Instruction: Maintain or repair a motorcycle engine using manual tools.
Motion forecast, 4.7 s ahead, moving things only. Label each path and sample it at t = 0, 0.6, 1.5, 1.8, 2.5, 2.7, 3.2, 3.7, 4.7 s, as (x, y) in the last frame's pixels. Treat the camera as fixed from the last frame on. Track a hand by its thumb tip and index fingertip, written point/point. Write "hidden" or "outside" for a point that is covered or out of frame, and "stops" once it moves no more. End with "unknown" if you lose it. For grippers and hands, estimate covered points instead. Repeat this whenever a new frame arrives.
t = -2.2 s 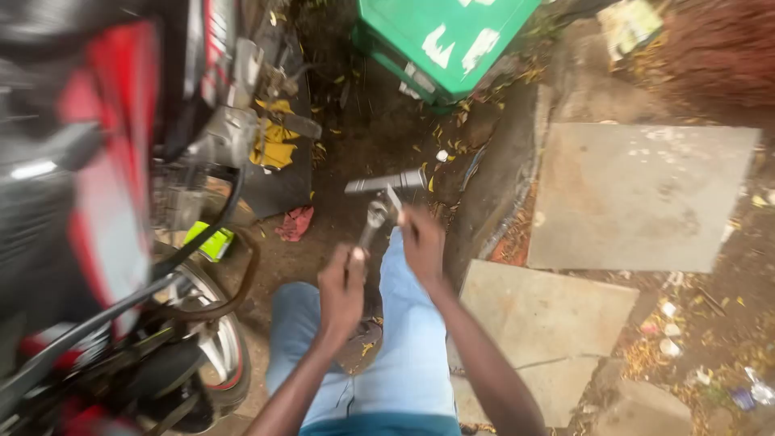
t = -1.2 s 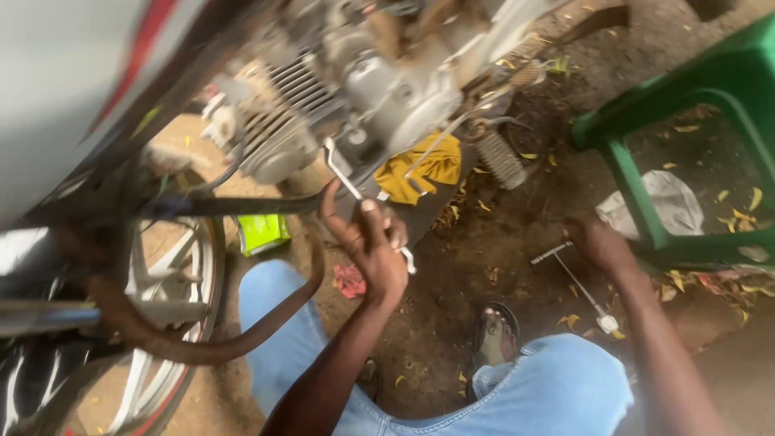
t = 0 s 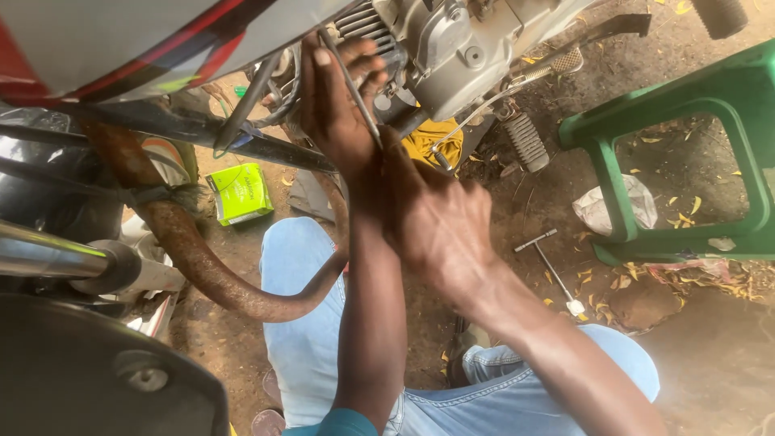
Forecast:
silver offset ring spanner: (368, 121) (351, 109) (354, 100) (355, 109) (370, 90) (353, 84) (363, 100) (360, 96) (372, 93)
left hand: (316, 56)/(314, 24) (297, 48)/(304, 17) (325, 45)/(326, 26) (305, 38)/(317, 27) (371, 60)/(328, 26) (340, 46)/(334, 37) (311, 36)/(320, 6) (328, 51)/(314, 10) (307, 48)/(315, 40)
right hand: (396, 183)/(392, 120) (386, 182)/(378, 110) (375, 156)/(379, 130) (366, 145)/(375, 132) (372, 121)/(352, 38) (357, 116)/(348, 45) (381, 137)/(391, 114) (389, 139)/(387, 113) (401, 145)/(397, 115)

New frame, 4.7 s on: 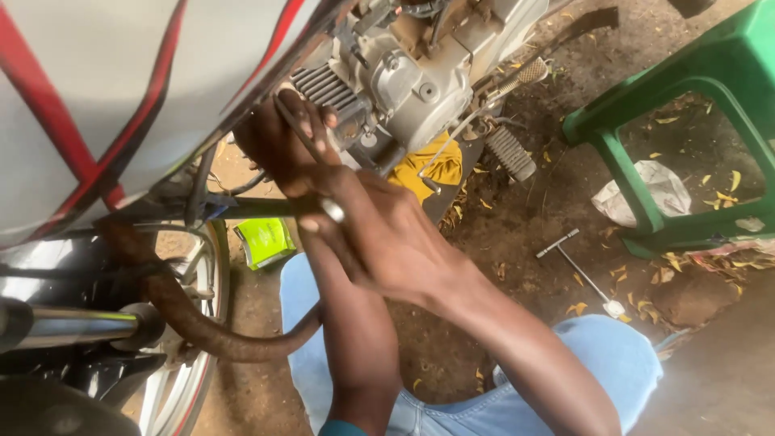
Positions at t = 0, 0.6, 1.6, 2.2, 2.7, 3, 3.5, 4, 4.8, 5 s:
silver offset ring spanner: (310, 150) (295, 200) (313, 160) (312, 177) (289, 204) (316, 179) (311, 163) (296, 186) (292, 191) (244, 221)
left hand: (260, 118)/(268, 110) (261, 130)/(263, 124) (263, 121)/(268, 108) (252, 110)/(256, 97) (243, 146)/(251, 129) (277, 146)/(246, 130) (267, 131)/(252, 107) (247, 122)/(265, 100) (265, 149)/(271, 127) (232, 188)/(252, 146)
right hand: (320, 197)/(304, 175) (323, 261)/(319, 251) (324, 194)/(318, 178) (352, 233)/(336, 214) (318, 272)/(304, 257) (351, 213)/(345, 193) (334, 187)/(326, 169) (283, 253)/(281, 242) (320, 284)/(308, 249) (251, 305)/(231, 278)

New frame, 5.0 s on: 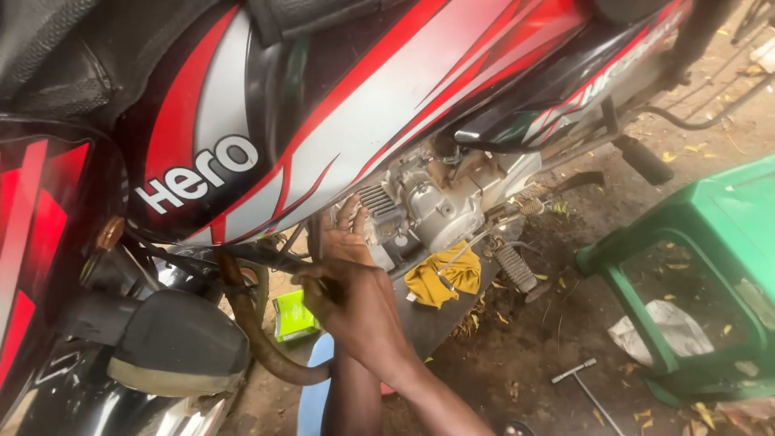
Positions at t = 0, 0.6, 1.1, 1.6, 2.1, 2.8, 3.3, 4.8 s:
silver offset ring spanner: (321, 246) (357, 236) (357, 223) (313, 223) (357, 246) (367, 232) stops
left hand: (315, 229)/(333, 207) (338, 209)/(327, 195) (333, 193)/(331, 181) (300, 227)/(337, 187) (325, 213)/(310, 201) (341, 206)/(329, 188) (336, 210)/(330, 194) (339, 213)/(331, 200)
right hand: (318, 289)/(309, 272) (375, 262)/(367, 253) (374, 251)/(372, 237) (304, 228)/(320, 232) (389, 277)/(377, 264) (380, 262)/(372, 254) (363, 271)/(362, 274) (384, 275)/(379, 256)

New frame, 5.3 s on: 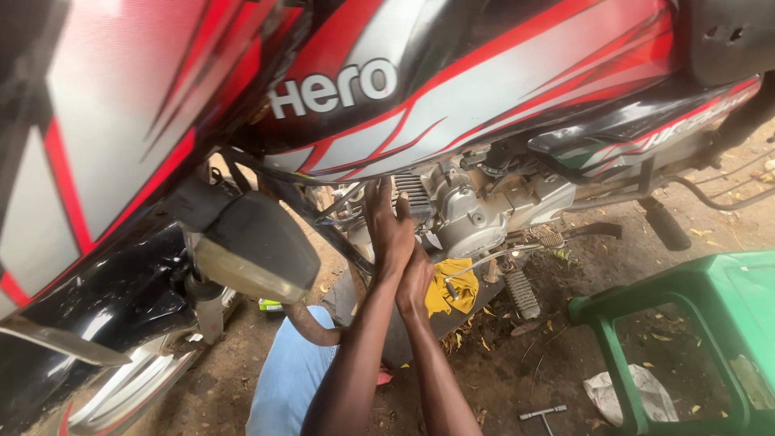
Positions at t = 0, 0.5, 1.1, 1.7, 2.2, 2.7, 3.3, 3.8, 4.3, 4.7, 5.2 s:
silver offset ring spanner: (401, 216) (398, 210) (397, 217) (415, 215) (410, 194) (405, 176) (390, 220) (397, 209) (408, 213) (378, 235) (389, 223)
left hand: (403, 200)/(385, 173) (454, 308)/(441, 245) (306, 303)/(321, 310) (302, 293)/(304, 302) (424, 209)/(392, 179) (425, 191)/(403, 187) (405, 273)/(399, 269) (399, 255)/(399, 231) (423, 234)/(436, 240) (398, 277)/(409, 272) (396, 262)/(393, 250)
right hand: (405, 252)/(407, 243) (409, 244)/(430, 239) (400, 245)/(402, 235) (407, 193)/(404, 179) (415, 207)/(395, 171) (410, 181)/(400, 182) (399, 233)/(392, 220) (394, 210)/(390, 203) (399, 200)/(403, 210) (373, 222)/(368, 230) (383, 208)/(373, 206)

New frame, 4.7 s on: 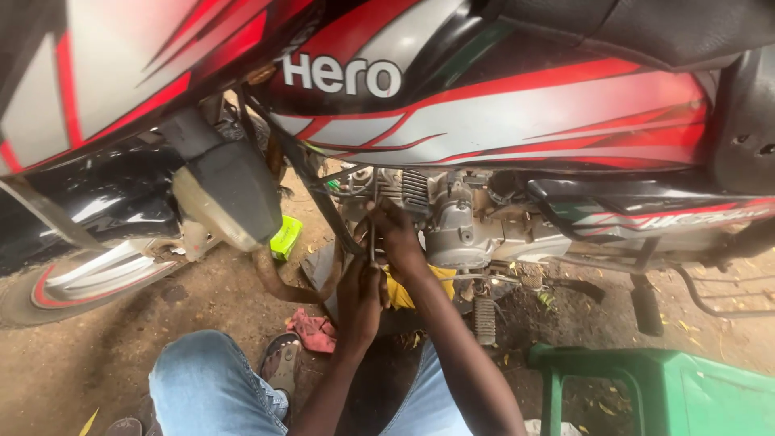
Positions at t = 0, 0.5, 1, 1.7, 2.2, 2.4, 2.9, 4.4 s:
silver offset ring spanner: (373, 220) (390, 213) (389, 209) (396, 192) (397, 220) (394, 215) stops
left hand: (377, 265)/(389, 264) (384, 251)/(386, 239) (382, 242)/(382, 231) (396, 167)/(395, 163) (398, 162)/(397, 164) (393, 161)/(395, 159) (398, 166)/(392, 172) (401, 166)/(398, 158)
right hand: (372, 207)/(366, 213) (389, 197)/(382, 192) (388, 194)/(382, 188) (395, 194)/(389, 175) (393, 247)/(387, 249) (388, 238)/(383, 241) (389, 236)/(381, 231) (388, 240)/(384, 236)

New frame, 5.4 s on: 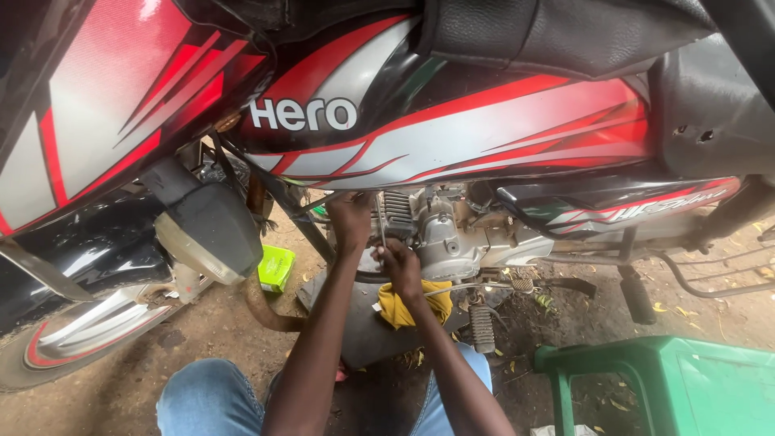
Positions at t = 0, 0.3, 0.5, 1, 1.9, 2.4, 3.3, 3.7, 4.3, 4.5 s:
silver offset ring spanner: (381, 225) (373, 229) (353, 243) (373, 224) (375, 226) (377, 240) (371, 229) (353, 242) (367, 229) (371, 239)
left hand: (376, 187)/(373, 181) (371, 185)/(369, 182) (356, 190)/(343, 177) (372, 183)/(369, 176) (366, 189)/(366, 183) (370, 188)/(368, 185) (368, 192)/(367, 181) (358, 183)/(356, 186) (361, 193)/(358, 185) (365, 193)/(364, 185)
right hand: (380, 247)/(374, 245) (379, 234)/(369, 237) (350, 275)/(344, 278) (372, 244)/(367, 244) (374, 254)/(372, 249) (376, 273)/(374, 278) (369, 250)/(366, 246) (363, 261)/(356, 259) (366, 254)/(363, 248) (369, 274)/(364, 268)

